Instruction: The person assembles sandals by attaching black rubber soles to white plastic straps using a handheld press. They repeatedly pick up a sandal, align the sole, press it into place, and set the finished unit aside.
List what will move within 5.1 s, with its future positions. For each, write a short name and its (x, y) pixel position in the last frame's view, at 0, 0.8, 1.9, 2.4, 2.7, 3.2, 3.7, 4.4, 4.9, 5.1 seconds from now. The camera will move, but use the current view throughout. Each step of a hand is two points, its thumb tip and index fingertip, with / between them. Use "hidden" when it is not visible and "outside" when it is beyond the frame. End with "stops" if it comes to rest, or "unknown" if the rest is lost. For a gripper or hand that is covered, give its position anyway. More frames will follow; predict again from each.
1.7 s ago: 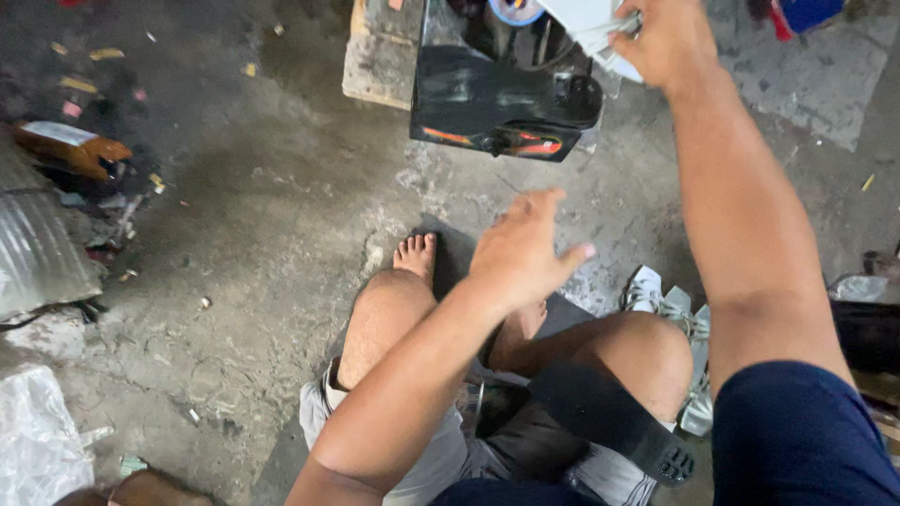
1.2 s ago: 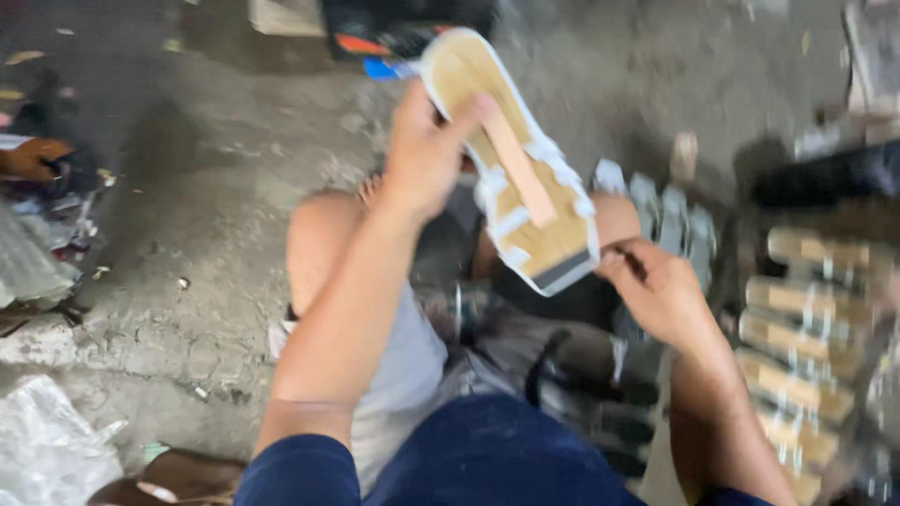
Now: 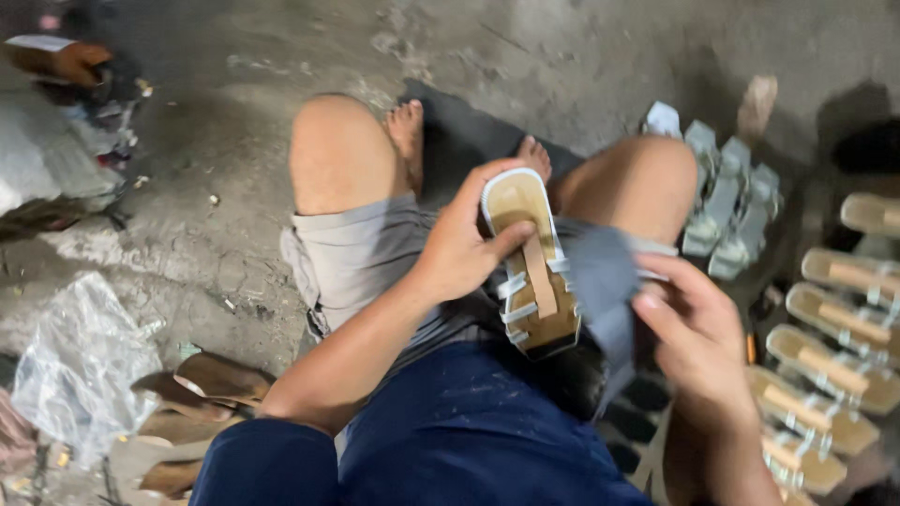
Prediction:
white strappy sandal: (532, 263) (540, 272) (596, 208) (571, 236) (568, 226) (576, 233) (583, 220) (552, 202) (540, 237) (554, 225)
black rubber sole: (607, 302) (562, 297) (598, 249) (587, 277) (588, 260) (579, 272) (567, 268) (549, 231) (540, 210) (552, 204)
left hand: (527, 233)/(515, 172) (508, 221)/(559, 199) (486, 256)/(471, 205) (542, 297)/(526, 300) (542, 289)/(529, 301) (565, 255)/(555, 240) (553, 230)/(557, 203) (542, 169)/(539, 138) (520, 216)/(522, 181) (579, 254)/(591, 211)
right hand: (642, 303)/(639, 266) (582, 273)/(591, 250) (691, 263)/(717, 241) (630, 245)/(645, 221) (658, 210)/(670, 203) (622, 240)/(633, 231) (634, 240)/(650, 213) (607, 250)/(609, 235) (601, 257)/(610, 239) (599, 245)/(615, 225)

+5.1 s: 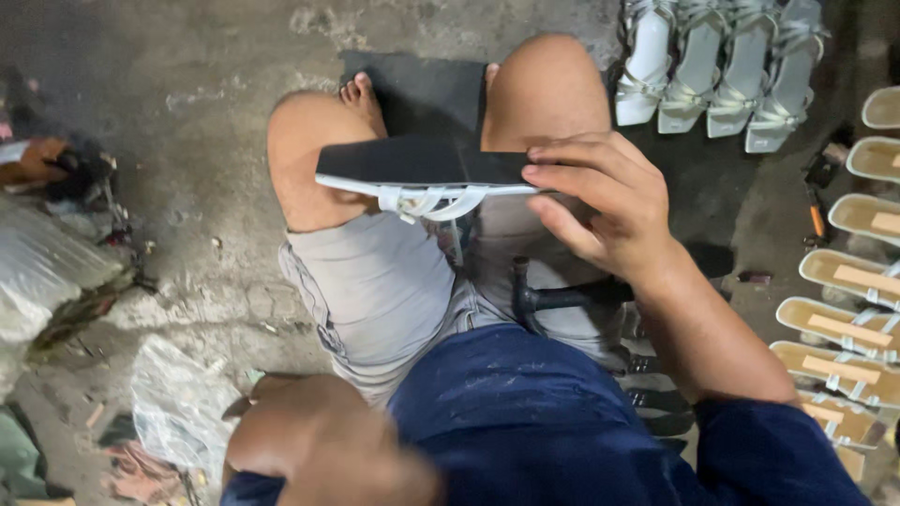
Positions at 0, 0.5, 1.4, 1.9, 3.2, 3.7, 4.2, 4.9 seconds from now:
white strappy sandal: (468, 193) (478, 177) (506, 180) (509, 182) (530, 294) (470, 227) (487, 210) (494, 223)
black rubber sole: (464, 164) (517, 163) (521, 176) (511, 175) (535, 278) (471, 185) (473, 174) (481, 190)
left hand: (467, 247)/(458, 197) (509, 194)/(509, 167) (513, 213)/(510, 188) (510, 219)/(511, 192) (516, 362)/(501, 312) (443, 305)/(400, 278) (461, 265)/(432, 240) (436, 274)/(433, 243)
right hand: (530, 195)/(536, 170) (541, 185)/(553, 151) (581, 175)/(586, 163) (620, 179)/(612, 162) (606, 301)/(610, 255) (447, 303)/(427, 252) (465, 247)/(465, 233) (496, 235)/(492, 210)

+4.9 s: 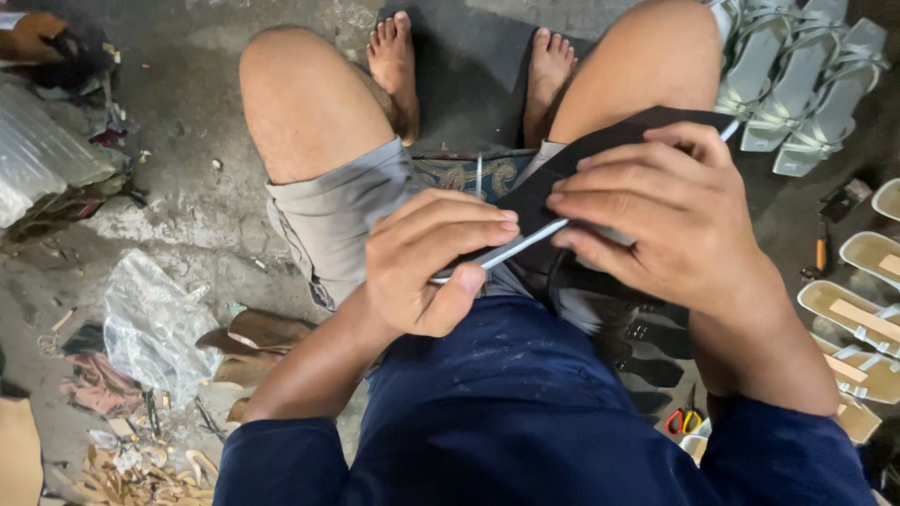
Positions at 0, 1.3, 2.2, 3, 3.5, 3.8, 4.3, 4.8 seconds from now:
white strappy sandal: (570, 218) (594, 123) (501, 209) (453, 239) (468, 238) stops
black rubber sole: (562, 180) hidden hidden (470, 239) (484, 239) (489, 236) (486, 226) (481, 231)
black-handled hammer: hidden hidden hidden (572, 275) (625, 262) (588, 300) (586, 281) (581, 295)
left hand: (497, 262)/(503, 229) (473, 203)/(478, 164) (468, 195)/(468, 131) (464, 220)/(415, 86) (472, 299)/(448, 124) (481, 295)/(452, 130) (479, 292)/(442, 126) (471, 299)/(441, 131)
right hand: (561, 230)/(566, 203) (576, 241)/(583, 238) (530, 217)/(512, 210) (562, 303)/(514, 250) (573, 261)/(566, 224) (530, 303)/(522, 284) (522, 291)/(512, 274) (526, 294)/(519, 277)

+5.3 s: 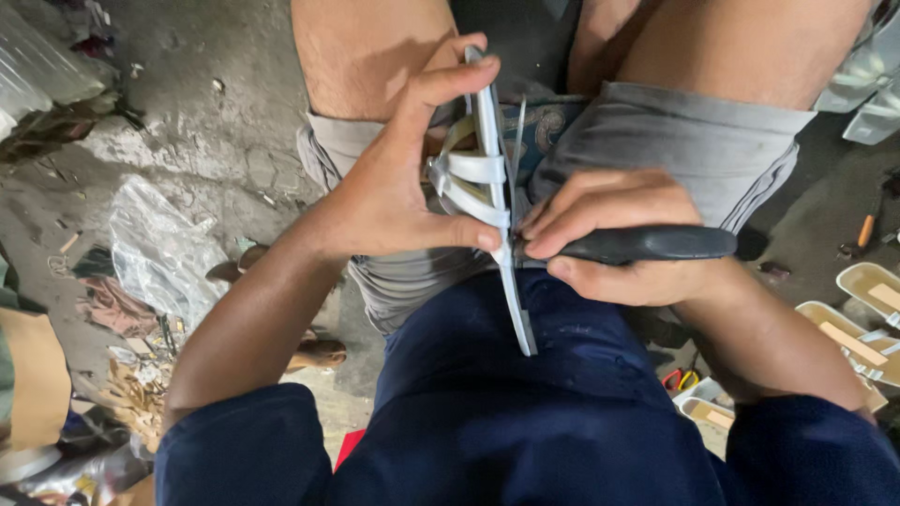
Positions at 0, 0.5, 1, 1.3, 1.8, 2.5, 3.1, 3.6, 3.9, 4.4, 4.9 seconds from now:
white strappy sandal: (492, 200) (495, 202) (501, 209) (503, 213) (540, 190) (557, 215) (578, 250) (552, 233) (530, 243) (527, 237) (528, 221)
black rubber sole: (509, 200) (517, 201) (520, 209) (524, 213) (564, 187) (577, 216) hidden hidden hidden hidden (537, 222)
black-handled hammer: (619, 245) (628, 229) (642, 210) (639, 202) (709, 199) (710, 278) (772, 306) (684, 301) (638, 291) (636, 274) (636, 281)
left hand: (493, 257)/(476, 84) (499, 247)/(483, 83) (509, 231)/(501, 44) (507, 217)/(503, 78) (549, 221)/(554, 60) (564, 256)/(584, 177) (591, 294)/(613, 215) (549, 303)/(616, 159) (534, 293)/(584, 211) (539, 295)/(584, 242) (537, 310)/(572, 185)
right hand: (556, 267)/(544, 247) (557, 255)/(545, 236) (562, 240)/(552, 217) (565, 225)/(555, 202) (622, 224)/(616, 195) (622, 276)/(620, 257) (651, 304)/(651, 284) (605, 295)/(605, 284) (576, 291)/(576, 284) (578, 290)/(574, 275) (576, 296)/(564, 281)

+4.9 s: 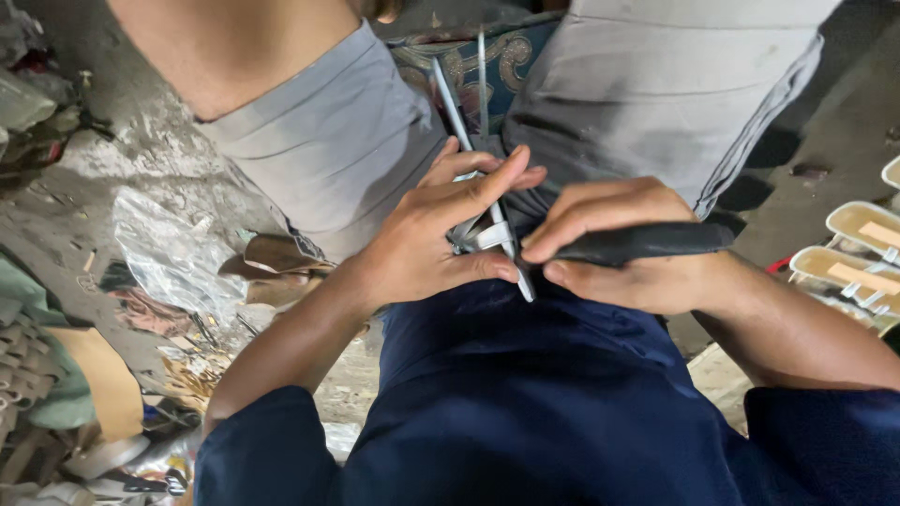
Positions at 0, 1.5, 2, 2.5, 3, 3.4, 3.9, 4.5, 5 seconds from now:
white strappy sandal: (487, 197) (478, 169) (490, 174) (485, 174) (490, 171) (485, 180) (486, 200) (487, 217) (503, 225)
black rubber sole: (496, 197) (493, 168) (506, 186) (500, 164) (501, 164) (498, 177) (503, 204) (504, 210) (523, 222)
black-handled hammer: (619, 245) (632, 278) (630, 283) (629, 290) (641, 302) (640, 274) (645, 272) (637, 274) (631, 274)
left hand: (514, 290)/(525, 149) (498, 286)/(510, 148) (509, 302)/(520, 177) (504, 287)/(517, 204) (517, 298)/(528, 195) (511, 301)/(533, 220) (497, 283)/(506, 179) (503, 293)/(503, 148) (511, 285)/(490, 123)
right hand: (556, 269)/(538, 255) (563, 295)/(557, 278) (553, 307)/(544, 289) (559, 303)/(553, 285) (560, 306)/(549, 291) (566, 308)/(557, 288) (575, 303)/(567, 286) (568, 316)/(565, 297) (556, 299)/(557, 283)

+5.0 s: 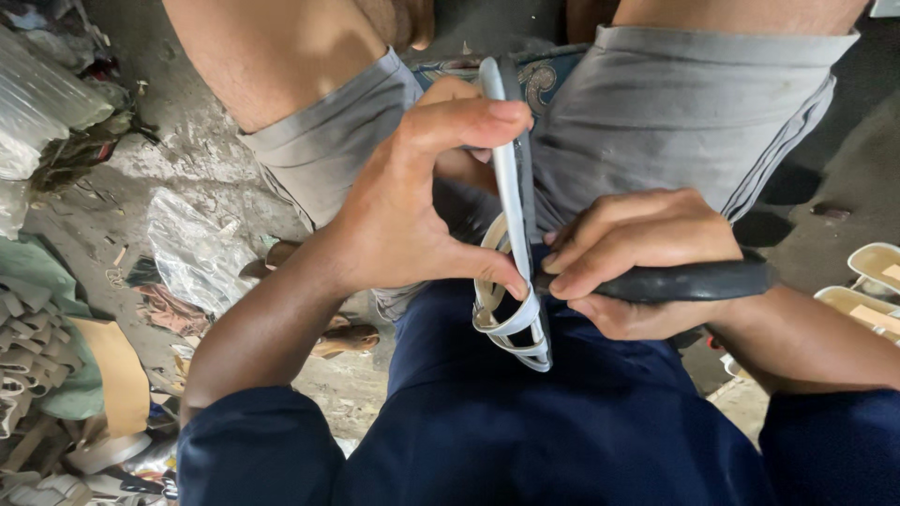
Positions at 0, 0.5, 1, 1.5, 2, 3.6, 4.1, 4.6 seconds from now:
white strappy sandal: (510, 228) (495, 226) (511, 238) outside (811, 91) hidden outside outside
black-handled hammer: (644, 284) (664, 250) (676, 233) (633, 232) stops
left hand: (519, 288)/(499, 128) (504, 271)/(465, 95) (543, 246)/(557, 32) (546, 1)/outside (585, 93)/(607, 44) outside outside outside
right hand: (563, 303)/(564, 287) (640, 243)/(600, 172) (652, 243)/(656, 184) (787, 147)/(775, 109) (677, 108)/(692, 85) unknown

